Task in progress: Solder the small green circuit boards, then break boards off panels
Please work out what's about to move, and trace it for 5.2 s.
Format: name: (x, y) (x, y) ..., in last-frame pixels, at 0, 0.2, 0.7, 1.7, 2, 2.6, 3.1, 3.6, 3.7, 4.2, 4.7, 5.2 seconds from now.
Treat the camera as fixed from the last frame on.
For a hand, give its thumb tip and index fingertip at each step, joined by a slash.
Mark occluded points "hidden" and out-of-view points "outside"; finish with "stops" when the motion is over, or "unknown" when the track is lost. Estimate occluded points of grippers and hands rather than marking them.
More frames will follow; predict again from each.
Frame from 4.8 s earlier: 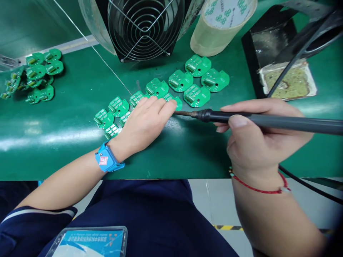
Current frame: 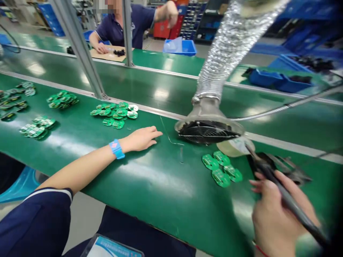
soldering iron: (279, 188) (258, 199) (226, 190) (239, 216) (236, 213) (237, 214) (237, 209) (238, 209) (240, 210) (254, 200) (251, 201) (249, 199)
solder wire: (166, 132) (158, 110) (153, 113) (157, 124) (158, 126) (159, 126) (163, 128) (164, 130) (164, 131) (173, 126) (171, 122) (172, 122)
green circuit board panel: (221, 168) (221, 168) (216, 165) (191, 166) stops
left hand: (155, 142)/(161, 136) (169, 142)/(169, 141) (171, 165)/(172, 168) (174, 166)/(174, 171) (177, 167)/(175, 171) (178, 171)/(176, 172) (179, 167)/(178, 170) (182, 170)/(176, 171) (182, 169)/(176, 170) (186, 160)/(193, 165) (186, 155)/(187, 158) (188, 156)/(188, 159)
right hand: (265, 179)/(274, 169) (243, 183)/(242, 170) (216, 179)/(215, 169) (220, 204)/(219, 195) (220, 204)/(220, 195) (223, 205)/(223, 195) (221, 201)/(225, 192) (222, 201)/(225, 192) (224, 201)/(227, 192) (239, 191)/(241, 184) (236, 190)/(235, 183) (235, 189)/(234, 183)

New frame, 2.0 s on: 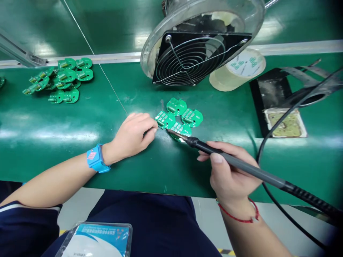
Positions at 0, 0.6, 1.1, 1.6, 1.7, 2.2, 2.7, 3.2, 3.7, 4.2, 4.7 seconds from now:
soldering iron: (228, 158) (229, 159) (230, 155) (230, 155) (234, 155) (255, 137) (250, 138) (246, 137) stops
solder wire: (106, 77) (111, 77) (115, 77) (119, 82) (119, 82) (127, 68) (123, 62) (125, 63) (133, 62) (133, 64) (137, 69)
left hand: (154, 128)/(154, 133) (158, 131)/(158, 133) (158, 127)/(159, 129) (162, 128)/(158, 132) (162, 127)/(158, 130) (165, 114)/(174, 117) (165, 109)/(167, 111) (168, 109)/(169, 112) (174, 110)/(173, 114) (177, 109)/(174, 116) (180, 110)/(185, 107)
right hand: (208, 153)/(208, 143) (212, 153)/(212, 143) (210, 149)/(214, 139) (211, 149)/(214, 139) (213, 149)/(217, 138) (234, 131)/(237, 121) (230, 131)/(228, 123) (229, 131)/(228, 123) (226, 131)/(226, 123) stops

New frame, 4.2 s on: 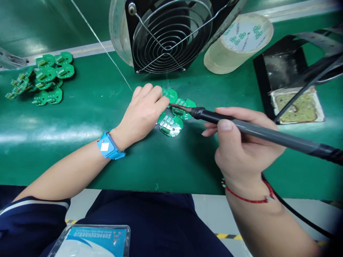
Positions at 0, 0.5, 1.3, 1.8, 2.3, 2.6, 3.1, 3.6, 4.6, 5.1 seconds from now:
soldering iron: (238, 126) (238, 127) (247, 128) (242, 130) (181, 144) (180, 139) (224, 151) (226, 160) (222, 157) (222, 158)
solder wire: (107, 53) (113, 59) (91, 68) (38, 47) (57, 32) (59, 37) (62, 67) (70, 75) (87, 81) (90, 82)
green circuit board panel: (173, 111) (173, 111) (170, 111) (149, 109) (142, 110) (143, 107) (147, 109) stops
left hand: (163, 101)/(163, 109) (167, 102)/(173, 97) (155, 118)/(155, 113) (124, 114)/(127, 115) (137, 133)/(147, 124) (139, 131)/(143, 132) (128, 139)/(134, 140) (125, 131)/(129, 136) (138, 133)/(140, 135) (142, 134)/(143, 136)
right hand: (217, 121)/(217, 110) (216, 122)/(214, 111) (219, 121)/(223, 109) (218, 123)/(218, 112) (160, 139)/(155, 119) (158, 133)/(156, 116) (196, 146)/(198, 128) (199, 154)/(196, 143) (197, 153)/(197, 142) (195, 154)/(195, 142)

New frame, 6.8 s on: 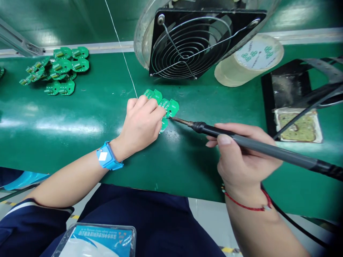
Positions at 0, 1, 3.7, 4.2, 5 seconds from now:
soldering iron: (241, 141) (245, 141) hidden hidden outside
solder wire: (124, 57) (121, 58) (63, 46) stops
green circuit board panel: hidden hidden (58, 77) (64, 65) (152, 128)
green circuit board panel: hidden hidden (77, 74) (82, 69) (163, 141)
left hand: (157, 115)/(160, 119) (162, 112)/(162, 115) (29, 68)/(35, 73) (42, 39)/(50, 44) (150, 117)/(147, 113)

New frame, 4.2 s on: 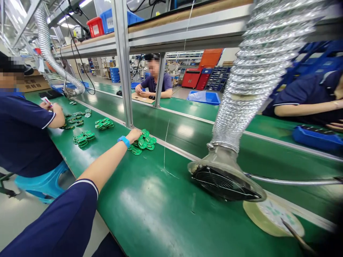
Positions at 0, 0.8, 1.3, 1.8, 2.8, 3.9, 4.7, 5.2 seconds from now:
solder wire: (165, 146) (165, 146) (165, 146) (165, 146) (166, 139) (165, 154) (152, 155) (153, 160)
green circuit board panel: (142, 138) (185, 220) (190, 214) (179, 212) (181, 214) (179, 214) (178, 209) (178, 209)
green circuit board panel: (147, 142) (191, 244) (219, 236) stops
left hand: (144, 128)/(143, 128) (189, 210)/(187, 205) (190, 202)/(189, 199) (178, 201)/(177, 199) (160, 168)/(158, 169) (169, 226)/(166, 222) (155, 191)/(155, 195) (157, 193)/(156, 197)

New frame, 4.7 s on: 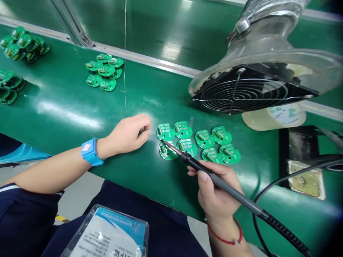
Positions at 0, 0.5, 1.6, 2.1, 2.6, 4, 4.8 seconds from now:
soldering iron: (217, 180) (216, 179) (215, 177) (215, 178) (216, 180) (239, 179) (238, 179)
solder wire: (125, 75) (130, 85) (134, 89) (141, 91) (178, 94) (151, 79) (158, 87)
left hand: (145, 130)/(146, 134) (149, 131)/(149, 136) (154, 131)/(152, 135) (158, 133)/(153, 137) (170, 156)/(176, 157) (157, 124)/(160, 129) (166, 129)/(167, 132)
right hand: (195, 171)/(199, 163) (194, 170)/(198, 161) (195, 170)/(202, 160) (195, 170)/(201, 159) (194, 168)/(202, 151) (215, 167)/(220, 158) (216, 166)/(222, 157)

